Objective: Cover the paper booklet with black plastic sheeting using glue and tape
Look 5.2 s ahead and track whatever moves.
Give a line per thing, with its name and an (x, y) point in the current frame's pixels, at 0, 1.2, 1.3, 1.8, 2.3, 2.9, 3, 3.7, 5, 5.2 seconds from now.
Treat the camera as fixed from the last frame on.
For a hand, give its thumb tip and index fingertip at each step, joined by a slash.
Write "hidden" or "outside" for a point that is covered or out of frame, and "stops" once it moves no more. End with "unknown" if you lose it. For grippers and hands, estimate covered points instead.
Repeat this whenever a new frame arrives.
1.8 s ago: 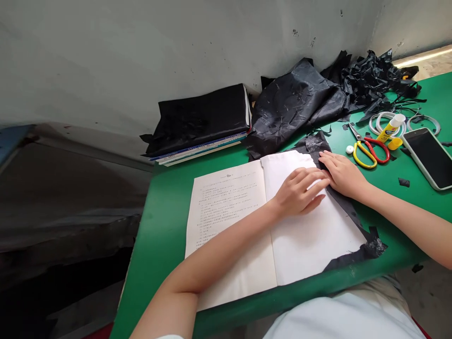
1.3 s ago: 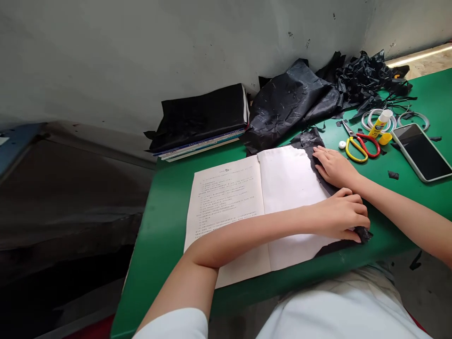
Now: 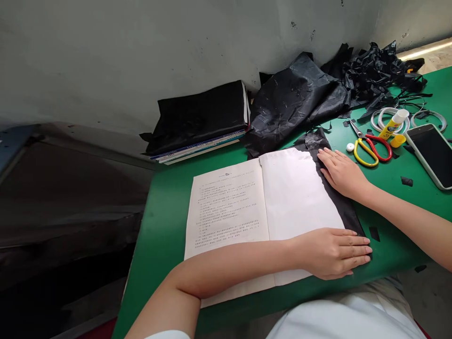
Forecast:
black plastic cover sheet: (345, 207) (334, 187) (335, 187) (340, 199) (340, 195) (353, 203) stops
small white glue piece: (350, 148) (350, 147) (349, 147) (319, 168) (319, 163) (315, 150) (319, 153) (318, 156) stops
left hand: (353, 277)/(369, 260) (341, 251)/(356, 236) (341, 251)/(355, 236) (342, 248)/(356, 236) (322, 159)/(322, 156) (323, 150)/(317, 149) (325, 156)/(320, 153) (325, 156)/(321, 154) stops
right hand: (322, 168)/(316, 156) (349, 148)/(351, 141) (349, 148)/(351, 145) (319, 170)/(319, 169) (322, 165)/(316, 157) (325, 164)/(329, 146) (328, 164)/(326, 149) (325, 164)/(316, 152) stops

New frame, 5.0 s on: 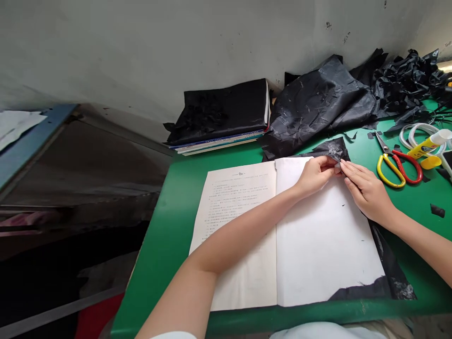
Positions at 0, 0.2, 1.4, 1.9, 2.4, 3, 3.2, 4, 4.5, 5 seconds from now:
black plastic cover sheet: (374, 228) (374, 230) (376, 232) (371, 218) (373, 224) (372, 224) (370, 224) stops
right hand: (346, 181)/(335, 164) (346, 181)/(336, 164) (348, 184)/(342, 164) (356, 174)/(344, 165) (353, 180)/(345, 165) (346, 195)/(343, 164) (345, 195)/(341, 166) (341, 198)/(339, 164) (342, 199)/(339, 166) (345, 197)/(340, 168)

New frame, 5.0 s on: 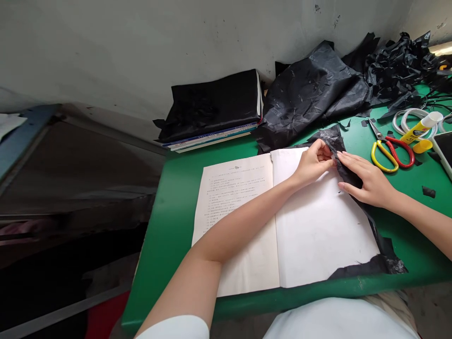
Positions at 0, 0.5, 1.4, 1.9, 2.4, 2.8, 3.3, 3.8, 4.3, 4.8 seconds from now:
black plastic cover sheet: (362, 207) (362, 207) (371, 217) (367, 212) (359, 209) (361, 210) (362, 211) (362, 211) (364, 208) (366, 208)
small white glue piece: (333, 158) (333, 162) (342, 162) (341, 164) (339, 165) (342, 170) (341, 167) (341, 165) (339, 165) (339, 162)
left hand: (347, 163)/(327, 155) (339, 167)/(327, 159) (349, 168)/(340, 162) (349, 169)/(339, 163) (348, 168)/(334, 163) (350, 175)/(336, 169) (346, 172)/(337, 168) (346, 169)/(334, 166) (346, 167)/(335, 165) (346, 165)/(336, 164)
right hand: (340, 184)/(334, 155) (339, 184)/(333, 156) (346, 180)/(349, 169) (347, 176)/(343, 160) (343, 181)/(337, 156) (342, 181)/(336, 156) (338, 185)/(339, 152) (338, 184)/(338, 154) (344, 180)/(337, 157) (350, 177)/(341, 162)

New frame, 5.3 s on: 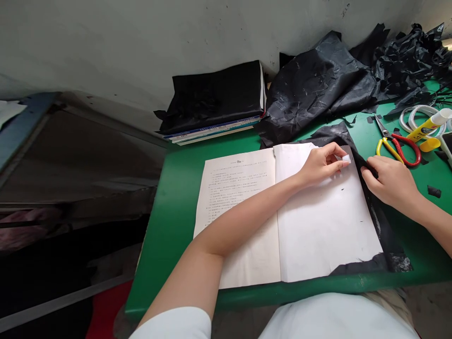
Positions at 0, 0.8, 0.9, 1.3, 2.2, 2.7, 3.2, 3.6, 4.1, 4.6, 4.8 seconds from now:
black plastic cover sheet: (371, 202) (363, 199) (362, 199) (364, 199) (365, 199) (365, 198) (370, 201) (370, 201) (366, 199) (362, 197) (362, 197)
small white glue piece: (346, 159) (350, 165) (350, 166) (348, 165) (350, 167) (350, 166) (349, 165) (350, 167) stops
left hand: (355, 163)/(342, 159) (359, 169)/(346, 167) (358, 168)/(345, 167) (355, 166)/(344, 166) (356, 171)/(345, 169) (356, 171)/(345, 168) (355, 168)/(346, 166) (356, 172)/(347, 168) stops
right hand: (364, 169)/(376, 176) (356, 168)/(359, 177) (355, 168)/(357, 177) (355, 168)/(359, 176) (355, 165)/(364, 172) (355, 166)/(365, 172) (353, 172)/(367, 176) (359, 174)/(371, 181) (359, 170)/(367, 178) (357, 172)/(366, 179) (357, 174)/(367, 180)

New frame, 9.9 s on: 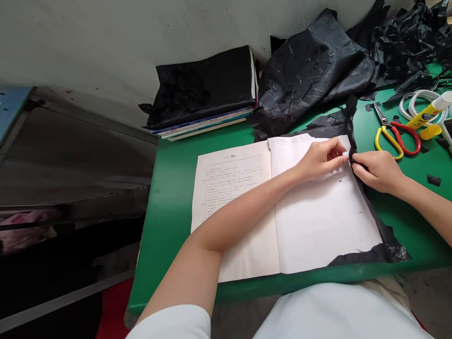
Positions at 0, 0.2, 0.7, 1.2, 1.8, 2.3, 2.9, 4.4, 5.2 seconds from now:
left hand: (353, 159)/(341, 157) (354, 161)/(342, 160) (352, 162)/(342, 160) (352, 162)/(343, 160) (350, 162)/(343, 160) (349, 162)/(342, 160) (351, 162)/(343, 160) (354, 162)/(343, 161) (340, 160)/(340, 160)

